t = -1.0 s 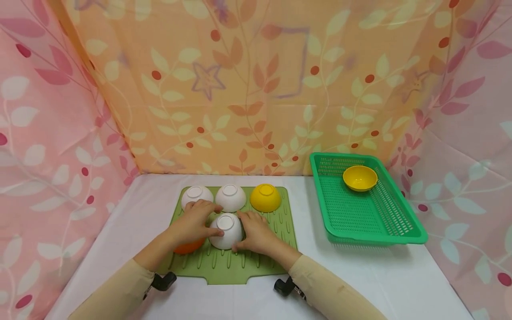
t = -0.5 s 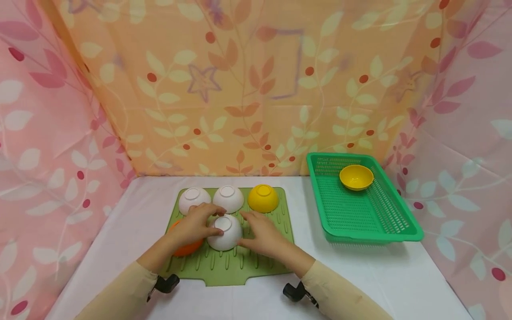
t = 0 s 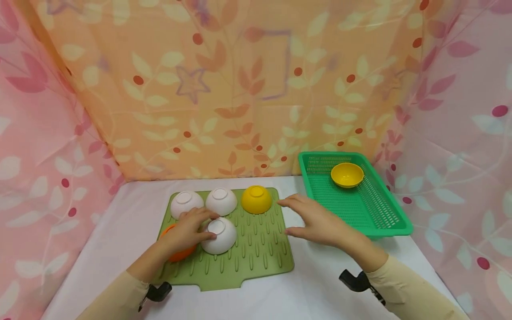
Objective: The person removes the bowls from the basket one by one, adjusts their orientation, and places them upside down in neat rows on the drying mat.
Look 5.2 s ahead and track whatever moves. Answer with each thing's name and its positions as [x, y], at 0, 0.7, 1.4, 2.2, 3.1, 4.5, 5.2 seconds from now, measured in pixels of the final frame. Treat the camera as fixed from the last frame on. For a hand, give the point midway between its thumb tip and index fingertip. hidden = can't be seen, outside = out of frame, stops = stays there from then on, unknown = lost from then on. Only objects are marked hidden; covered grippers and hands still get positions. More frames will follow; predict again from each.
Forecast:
yellow plastic bowl: [347, 175] [347, 175] [345, 175] [344, 177] [335, 162] [270, 231] [266, 237]
left hand: [216, 229] [217, 231] [218, 231] [218, 231] [218, 231] [215, 229] [241, 239]
right hand: [279, 218] [336, 156] [348, 171] [347, 178] [336, 164] [269, 233] [264, 240]

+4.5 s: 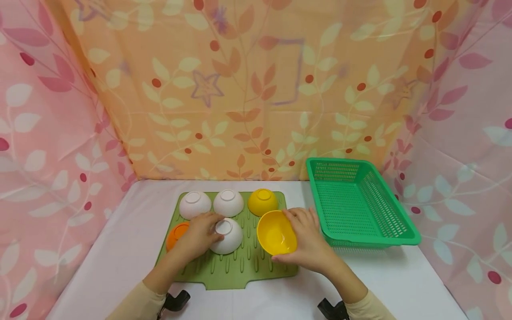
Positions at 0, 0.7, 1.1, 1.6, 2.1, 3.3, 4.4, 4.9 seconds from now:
yellow plastic bowl: [277, 233] [273, 239] [267, 243] [263, 242] [257, 234] [261, 237] [258, 236] [263, 225]
left hand: [223, 230] [248, 240] [250, 247] [250, 244] [246, 243] [248, 240] [248, 240] [255, 228]
right hand: [276, 235] [270, 243] [265, 246] [264, 246] [269, 234] [268, 238] [267, 238] [272, 230]

